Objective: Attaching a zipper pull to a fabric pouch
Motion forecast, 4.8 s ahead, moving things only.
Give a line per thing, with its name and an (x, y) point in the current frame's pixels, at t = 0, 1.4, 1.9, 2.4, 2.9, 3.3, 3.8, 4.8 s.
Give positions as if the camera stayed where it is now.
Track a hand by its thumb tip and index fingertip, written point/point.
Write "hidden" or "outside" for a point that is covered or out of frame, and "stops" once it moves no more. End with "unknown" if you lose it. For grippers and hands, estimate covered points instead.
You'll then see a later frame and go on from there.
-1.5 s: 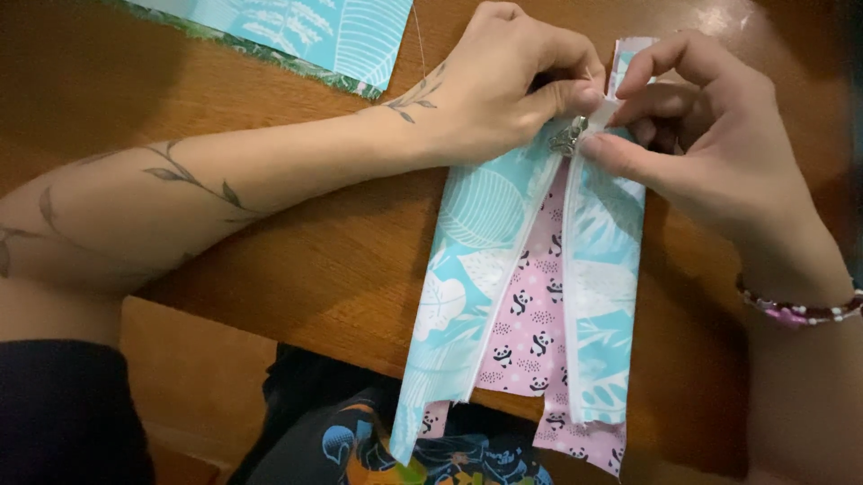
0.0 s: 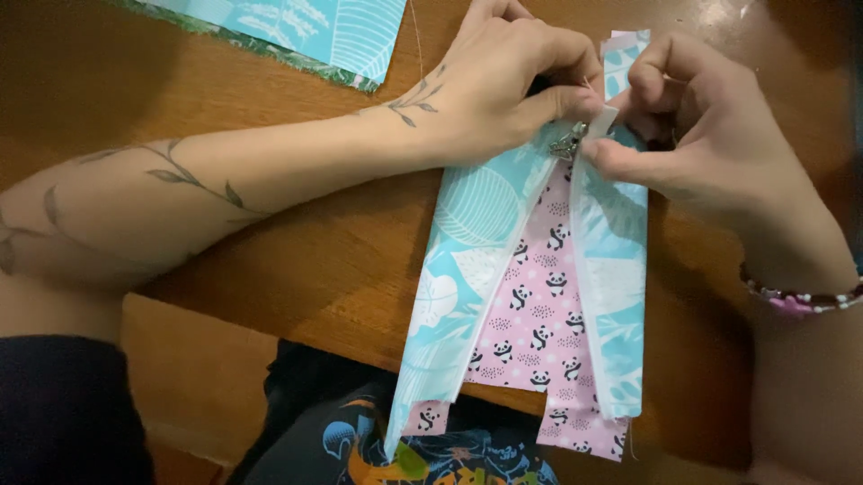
left hand: (607, 100)/(587, 109) (599, 117)/(592, 123) (604, 103)/(610, 102) (598, 94)/(604, 99) (603, 106)/(608, 109) (606, 102)/(609, 102) (601, 112)/(610, 108) (604, 96)/(615, 105)
right hand: (584, 148)/(664, 111) (589, 155)/(665, 114) (597, 149)/(663, 115) (602, 151)/(660, 119) (594, 159)/(671, 119) (597, 155)/(671, 108) (600, 148)/(672, 110) (616, 153)/(665, 98)

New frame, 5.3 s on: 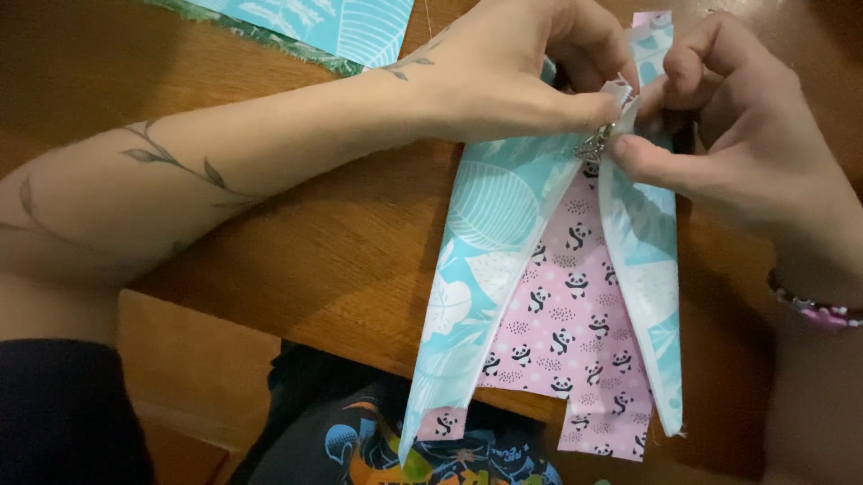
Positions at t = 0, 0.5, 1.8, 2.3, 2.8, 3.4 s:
silver metal zipper pull: (595, 141) (599, 141) (594, 148) (591, 149) (575, 139) (581, 121)
left hand: (618, 101)/(630, 108) (624, 104)/(635, 97) (611, 100)/(614, 118) (636, 104)/(596, 137) (606, 96)/(602, 122) (612, 91)/(584, 122)
right hand: (611, 144)/(685, 100) (622, 143)/(705, 107) (649, 98)/(676, 83) (632, 130)/(664, 84) (591, 164)/(627, 106) (604, 134)/(576, 143)

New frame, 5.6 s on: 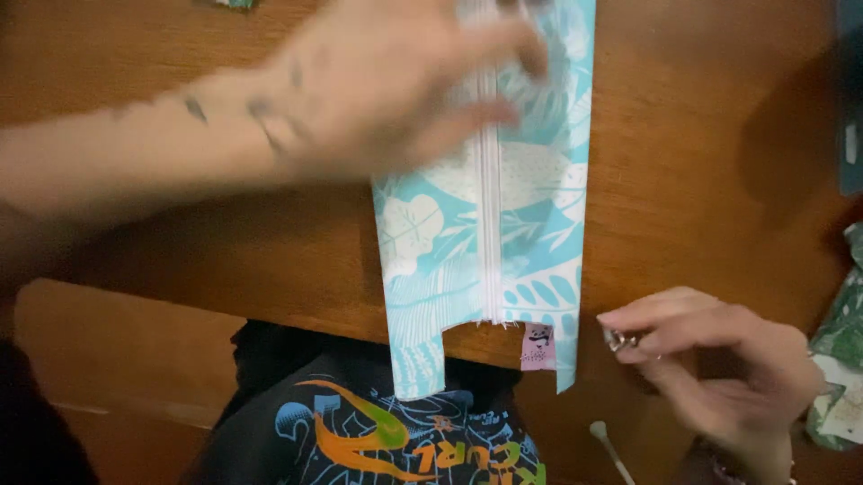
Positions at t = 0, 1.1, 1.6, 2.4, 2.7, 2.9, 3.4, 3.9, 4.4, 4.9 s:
silver metal zipper pull: (619, 339) (600, 164) outside outside outside outside outside outside outside hidden
left hand: (521, 164)/(535, 104) (492, 271)/(571, 190) (499, 275)/(581, 195) (502, 279)/(584, 195) (502, 279)/(584, 195) (500, 279)/(581, 197) (499, 281)/(582, 193) (499, 266)/(580, 181) (499, 266)/(580, 182) (455, 340)/(582, 177)
right hand: (623, 348)/(643, 346) (616, 161)/(615, 156) outside outside outside outside outside outside (553, 12)/outside outside

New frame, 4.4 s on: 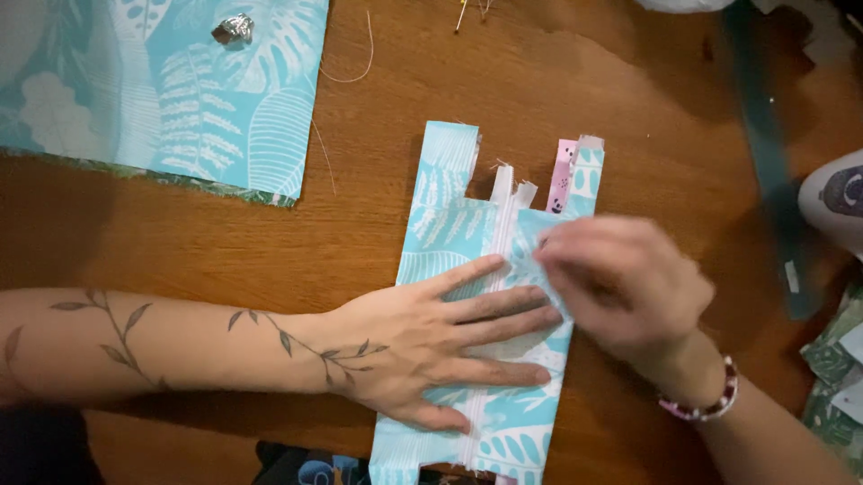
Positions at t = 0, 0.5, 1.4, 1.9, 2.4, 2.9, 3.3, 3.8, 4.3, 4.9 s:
turquoise leaf-print zipper pouch with pink panda lining: (485, 323) (485, 323) (485, 323) (485, 323) (485, 323) (485, 323) (485, 323) (485, 323) (486, 342) (480, 346)
silver metal zipper pull: (542, 245) hidden hidden hidden hidden hidden hidden hidden hidden (556, 232)
left hand: (476, 435)/(552, 377) outside/(554, 375) outside/(548, 381) outside/(548, 383) outside/(555, 382) (415, 424)/(546, 376) (391, 455)/(550, 384) (503, 389)/(522, 332) (526, 202)/(490, 183) (510, 205)/(496, 181)
right hand: (544, 259)/(548, 247) (536, 234)/(538, 224) (543, 215)/(541, 216) (542, 218)/(540, 218) (547, 222)/(560, 219) (558, 230)/(557, 226) (563, 235)/(559, 229) (638, 184)/(669, 161) (541, 221)/(548, 191) (534, 224)/(539, 205)

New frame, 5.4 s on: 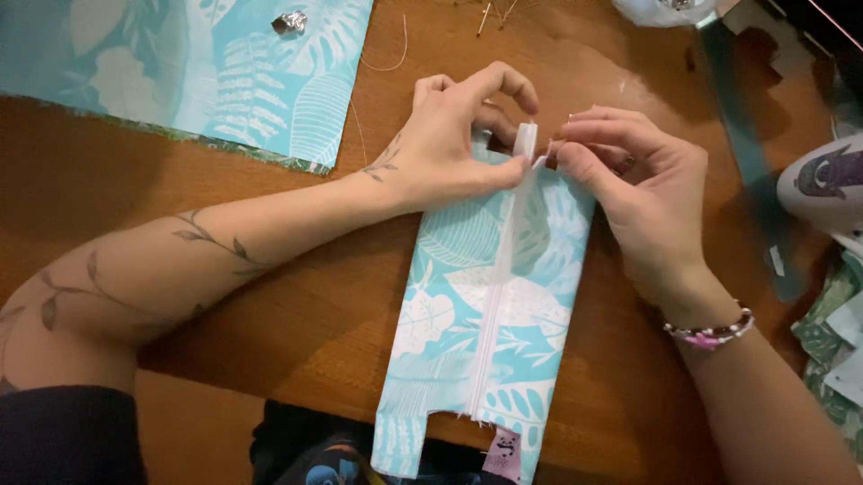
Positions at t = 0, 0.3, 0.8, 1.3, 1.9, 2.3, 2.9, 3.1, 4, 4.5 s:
silver metal zipper pull: (566, 152) (568, 142) (558, 168) (548, 154) (553, 146) (550, 154) (547, 163) (534, 148) (537, 142) hidden
left hand: (525, 163)/(529, 116) (520, 147)/(532, 119) (543, 171)/(555, 130) (543, 172)/(534, 152) (540, 159)/(543, 115) (538, 150)/(531, 113) (536, 157)/(535, 126) (526, 176)/(522, 136) (534, 157)/(524, 130) (548, 163)/(546, 146)
right hand: (558, 152)/(562, 135) (560, 153)/(568, 124) (535, 166)/(554, 146) (551, 155)/(564, 134) (549, 161)/(556, 125) (537, 173)/(539, 140) (554, 151)/(559, 143) (534, 174)/(544, 143) (529, 178)/(533, 153) (522, 183)/(532, 148)

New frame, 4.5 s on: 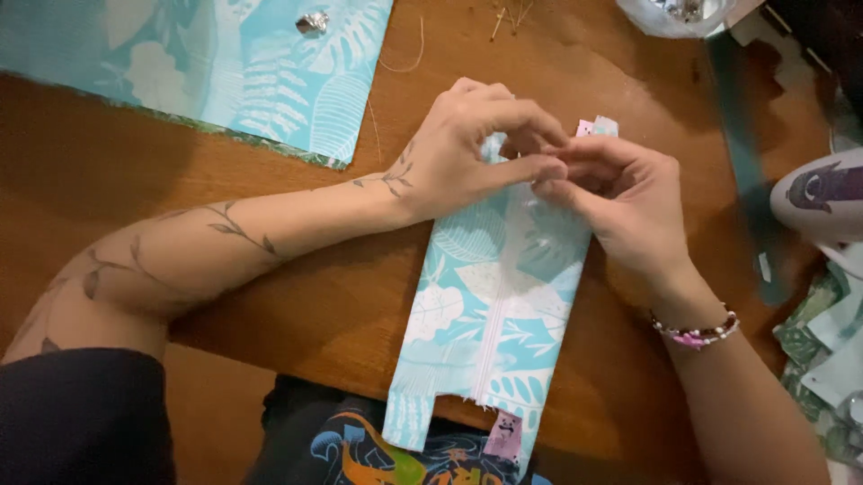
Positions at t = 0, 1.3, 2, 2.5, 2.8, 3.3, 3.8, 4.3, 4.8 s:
silver metal zipper pull: hidden (573, 129) (555, 144) (542, 148) (539, 148) (531, 156) (523, 170) stops
left hand: (561, 171)/(559, 155) (529, 147)/(541, 145) (542, 153)/(516, 113) (541, 140)/(532, 117) (537, 136)/(521, 123) (536, 132)/(524, 118) (543, 143)/(527, 120) (543, 147)/(536, 130) (539, 147)/(531, 133)
right hand: (535, 187)/(545, 154) (565, 131)/(577, 122) (556, 144)/(560, 132) (551, 146)/(552, 145) (554, 152)/(546, 152) (539, 170)/(536, 166) (577, 143)/(576, 133) (544, 177)/(551, 168) (545, 183)/(551, 176)

